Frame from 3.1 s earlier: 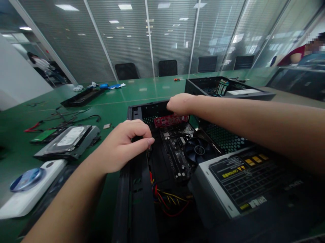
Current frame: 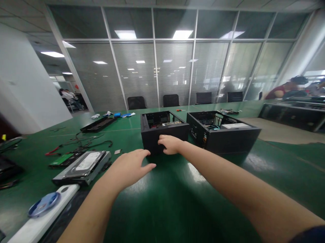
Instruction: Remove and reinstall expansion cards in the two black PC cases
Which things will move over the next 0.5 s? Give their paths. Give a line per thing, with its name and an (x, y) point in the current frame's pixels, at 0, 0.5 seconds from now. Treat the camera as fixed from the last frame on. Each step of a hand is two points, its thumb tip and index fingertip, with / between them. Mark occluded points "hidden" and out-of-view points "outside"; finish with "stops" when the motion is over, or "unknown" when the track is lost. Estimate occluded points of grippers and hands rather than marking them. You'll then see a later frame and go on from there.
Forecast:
left hand: (155, 164)/(151, 154) (158, 187)/(154, 175)
right hand: (165, 150)/(160, 145) (192, 135)/(195, 128)

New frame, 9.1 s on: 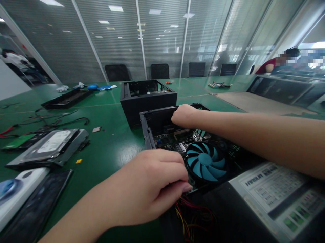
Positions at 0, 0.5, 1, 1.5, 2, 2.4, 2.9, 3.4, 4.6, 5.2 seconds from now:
blue expansion card: hidden hidden (179, 126) (175, 120) (168, 134) (167, 134) (167, 131) (170, 132) (169, 124) (169, 122)
left hand: (189, 185)/(186, 195) (188, 186)/(183, 195) (188, 186)/(182, 195) (187, 185)/(181, 195) (187, 182)/(183, 194) (186, 180)/(183, 192) (186, 179)/(183, 191) (187, 180)/(182, 190) (188, 178)/(184, 190) (186, 176)/(184, 189)

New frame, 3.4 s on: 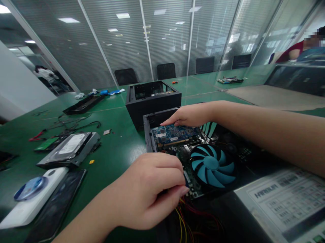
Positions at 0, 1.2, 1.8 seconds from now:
blue expansion card: (174, 134) (173, 126) (172, 124)
right hand: (176, 126)/(160, 126) (179, 124)/(165, 119) (182, 121)/(164, 112)

